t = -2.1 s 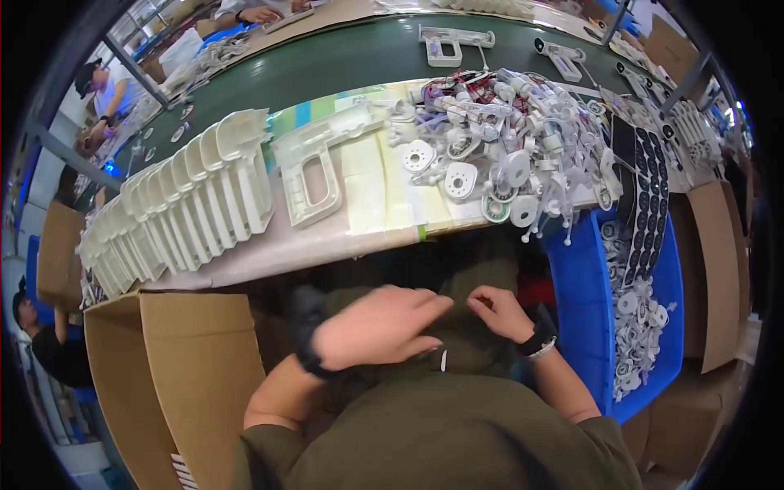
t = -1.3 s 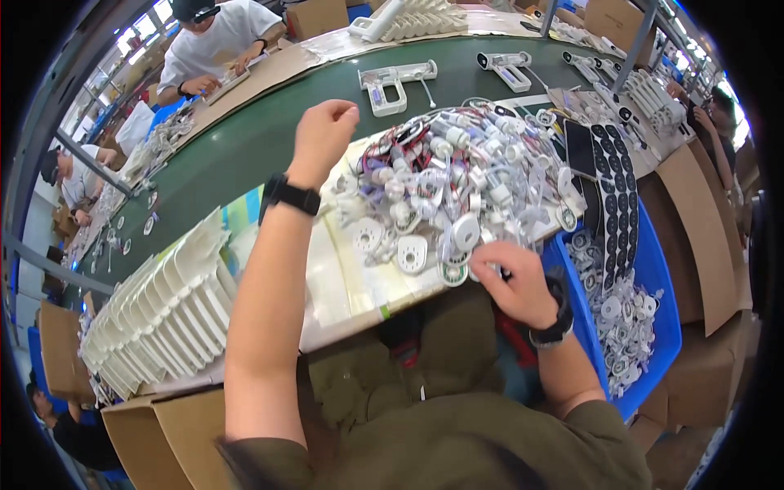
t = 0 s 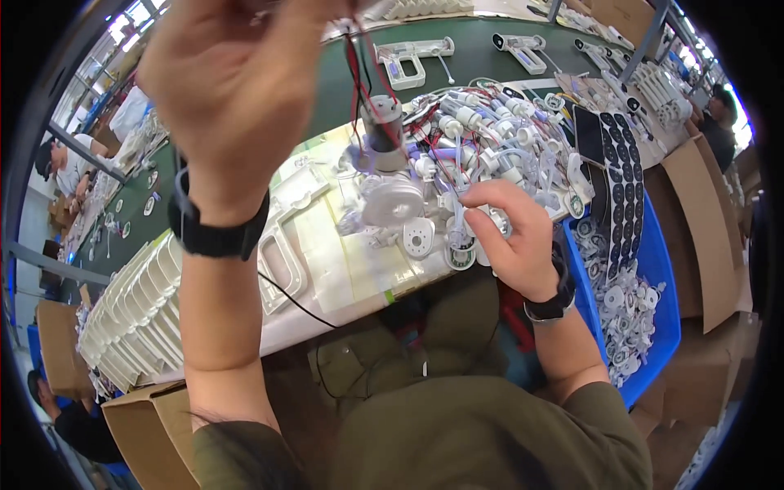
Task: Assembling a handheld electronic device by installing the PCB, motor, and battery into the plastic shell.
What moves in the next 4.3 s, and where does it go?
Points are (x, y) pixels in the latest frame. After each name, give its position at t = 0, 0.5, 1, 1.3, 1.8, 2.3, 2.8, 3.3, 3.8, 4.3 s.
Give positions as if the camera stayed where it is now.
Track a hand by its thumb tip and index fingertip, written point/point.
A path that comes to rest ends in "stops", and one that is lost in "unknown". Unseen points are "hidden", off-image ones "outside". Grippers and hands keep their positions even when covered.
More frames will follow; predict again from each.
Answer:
wired PCB, motor and battery assembly: (377, 122) (216, 203) (189, 416) (187, 356) (210, 327) (200, 236) (222, 224) (243, 216) (235, 266) (259, 274)
wired PCB, motor and battery assembly: hidden (377, 151) (396, 135) (394, 134) (513, 68) hidden hidden hidden hidden hidden
left hand: outside (69, 199)/(60, 102) unknown
right hand: (475, 215)/(470, 202) (371, 134)/(379, 120) (423, 113)/(410, 96) (422, 82)/(399, 60) outside (434, 41)/(419, 23) (284, 247)/(271, 247) (297, 248)/(305, 231) (301, 323)/(309, 285) (335, 280)/(326, 271)

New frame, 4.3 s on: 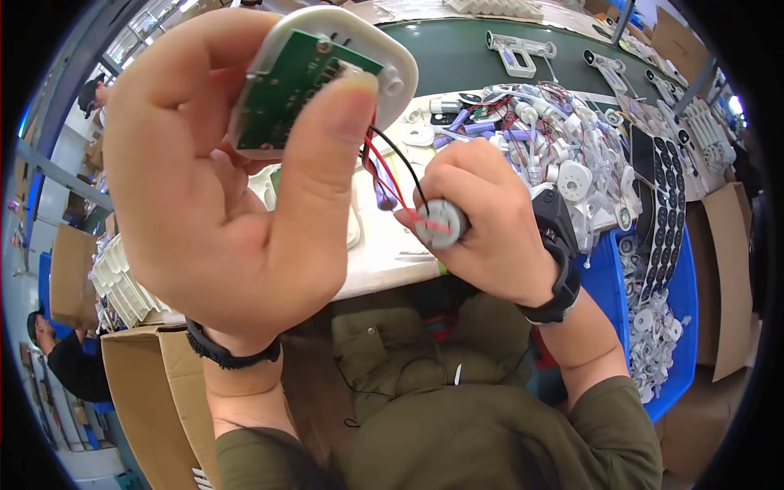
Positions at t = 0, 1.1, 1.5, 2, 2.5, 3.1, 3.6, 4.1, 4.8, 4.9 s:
white gun-shaped plastic shell half: (352, 223) (352, 223) (352, 223) (352, 223) (352, 223) (352, 223) (327, 192) (351, 209) (337, 213) (337, 213)
wired PCB, motor and battery assembly: (380, 159) (429, 155) (429, 132) (364, 123) (332, 161) (328, 150) (358, 195) (337, 192) (310, 179) (307, 174)
left hand: (350, 95)/(269, 1) (406, 122)/(368, 51) (400, 65)/(351, 7) (289, 63)/(283, 34) (259, 147)/(212, 79) (297, 169)/(277, 145) (330, 214)/(323, 189) (314, 211)/(302, 188) (276, 207)/(244, 189) (268, 209)/(233, 194)
right hand: (421, 217)/(423, 199) (446, 229)/(441, 198) (403, 221)/(406, 180) (408, 187)/(408, 153) (407, 224)/(411, 197) (346, 170)/(345, 149) (382, 191)/(381, 171) (366, 194)/(365, 181) (353, 189)/(353, 172) (350, 187)/(350, 164)

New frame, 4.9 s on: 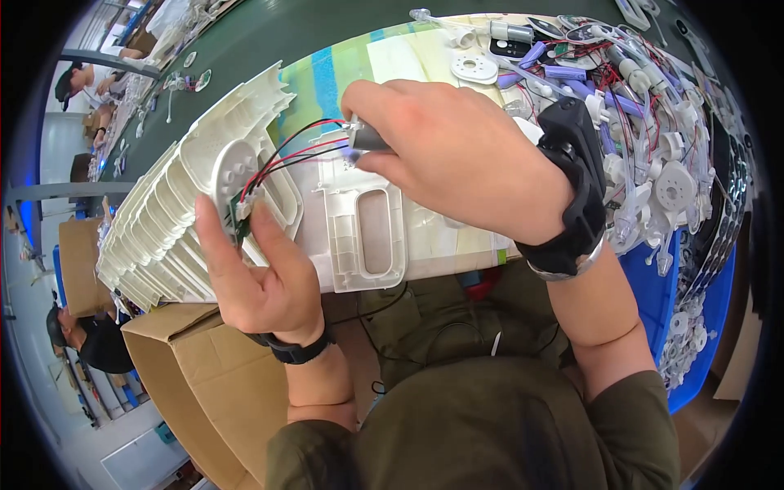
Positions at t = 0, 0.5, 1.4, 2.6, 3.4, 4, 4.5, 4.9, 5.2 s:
white gun-shaped plastic shell half: (360, 198) (360, 198) (378, 191) (379, 198) stops
wired PCB, motor and battery assembly: (306, 149) (334, 162) (345, 157) (320, 182) (324, 170) (380, 169) (372, 183) (374, 168) (429, 156)
left hand: (256, 207)/(197, 203) (306, 183)/(275, 162) (318, 188)/(299, 162) (335, 226)/(320, 201) (351, 233)/(350, 198) (353, 227)/(351, 205) (323, 169)/(326, 132) (293, 156)/(314, 110) (417, 176)/(416, 132)
right hand: (380, 157)/(378, 122) (380, 150)/(385, 130) (379, 159)/(386, 140) (349, 173)/(354, 177) (364, 181)/(367, 178) (469, 238)/(448, 223) (447, 183)/(439, 149) (454, 181)/(443, 170) (461, 115)/(433, 116)

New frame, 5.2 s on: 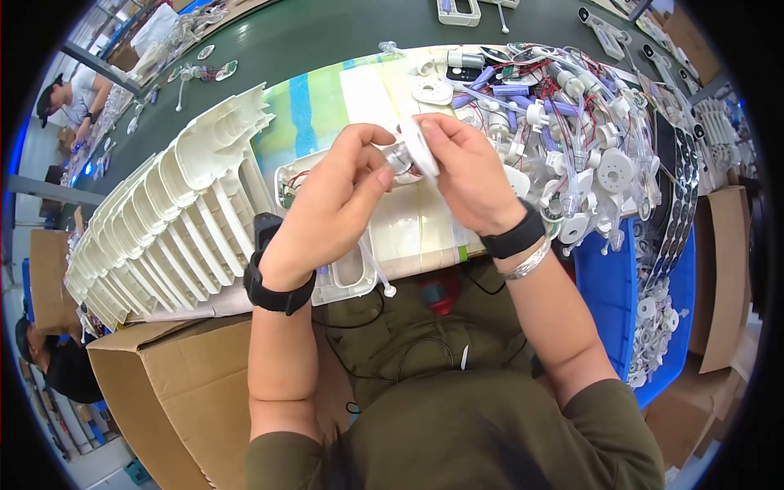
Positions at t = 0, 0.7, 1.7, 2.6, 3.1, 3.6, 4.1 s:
white gun-shaped plastic shell half: (345, 239) (345, 239) (352, 220) (357, 220) (371, 262) (371, 236) (379, 235)
wired PCB, motor and battery assembly: (394, 159) (385, 159) (375, 189) (363, 179) (408, 172) (406, 167) (406, 160)
left hand: (385, 173)/(383, 137) (346, 159)/(346, 121) (364, 231)/(328, 184) (363, 222)/(325, 175) (383, 197)/(370, 166) (387, 170)/(390, 168) (386, 167)/(389, 166)
right hand: (421, 123)/(397, 126) (437, 129)/(460, 118) (445, 152)/(468, 147) (440, 124)/(447, 111) (434, 153)/(424, 136) (431, 160)/(424, 145) (432, 196)/(410, 172)

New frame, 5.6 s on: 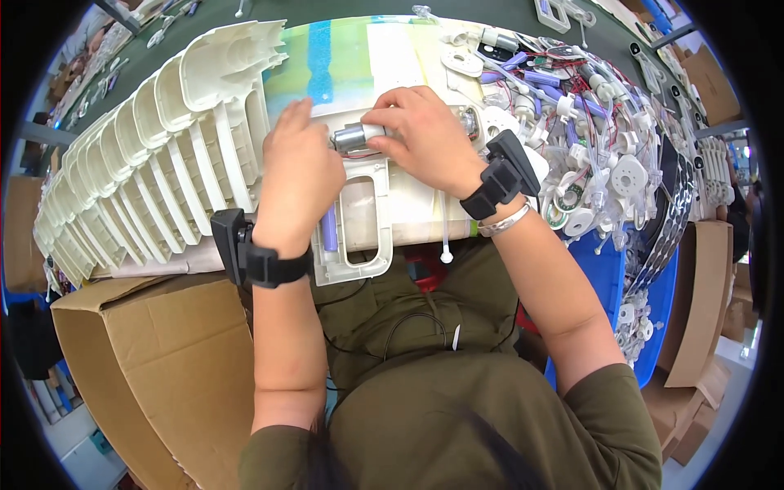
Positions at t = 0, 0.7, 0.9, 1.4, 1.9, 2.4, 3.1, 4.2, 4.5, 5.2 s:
white gun-shaped plastic shell half: (360, 178) (360, 180) (355, 175) (373, 76) outside outside stops
wired PCB, motor and battery assembly: (355, 137) (374, 133) (370, 132) (399, 44) outside outside stops
white gun-shaped plastic shell half: hidden hidden hidden hidden hidden hidden (353, 79) (326, 112) stops
left hand: (321, 146)/(323, 132) (368, 154)/(365, 110) (363, 154)/(356, 118) (365, 57)/(357, 37) outside outside (334, 4)/(347, 2) outside unknown
right hand: (376, 137)/(372, 117) (411, 159)/(401, 151) (406, 159)/(399, 154) (422, 184)/(429, 168) (425, 254)/(427, 242) (421, 246)/(425, 238) (477, 278)/(481, 269) (472, 285)/(472, 271) (502, 274)/(510, 254) (728, 177)/(702, 132)

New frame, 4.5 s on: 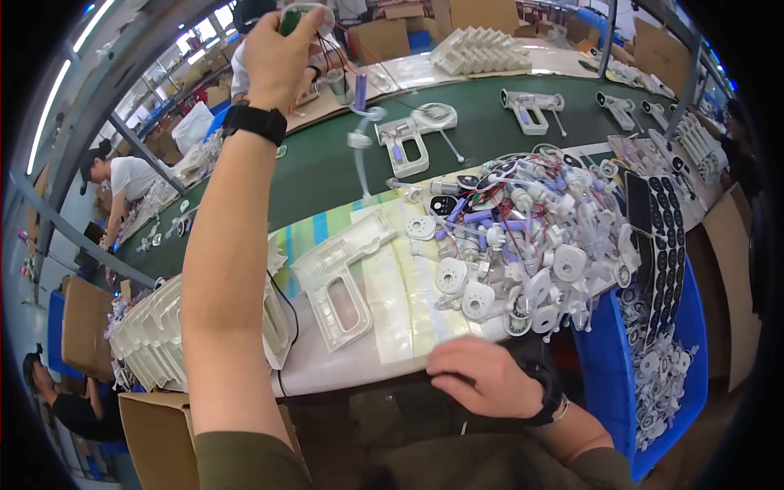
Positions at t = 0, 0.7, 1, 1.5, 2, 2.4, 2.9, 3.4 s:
white gun-shaped plastic shell half: (334, 272) (334, 272) (334, 272) (334, 272) (334, 272) (334, 272) (334, 272) (367, 325)
wired PCB, motor and battery assembly: (337, 76) outside (366, 467) (331, 383) (309, 358) (273, 337) (312, 271) (327, 291)
left hand: (318, 21)/(304, 31) (434, 277)/(394, 235) (373, 232)/(338, 207) (299, 294)/(278, 273) (285, 273)/(266, 277) (256, 298)/(238, 285) (302, 277)/(290, 267) (311, 301)/(295, 286)
right hand: (439, 384)/(437, 370) (442, 307)/(422, 292) (468, 370)/(472, 356) (379, 327)/(395, 303) (373, 373)/(347, 336) (386, 351)/(376, 325) (350, 261)/(356, 248) (365, 282)/(365, 268)

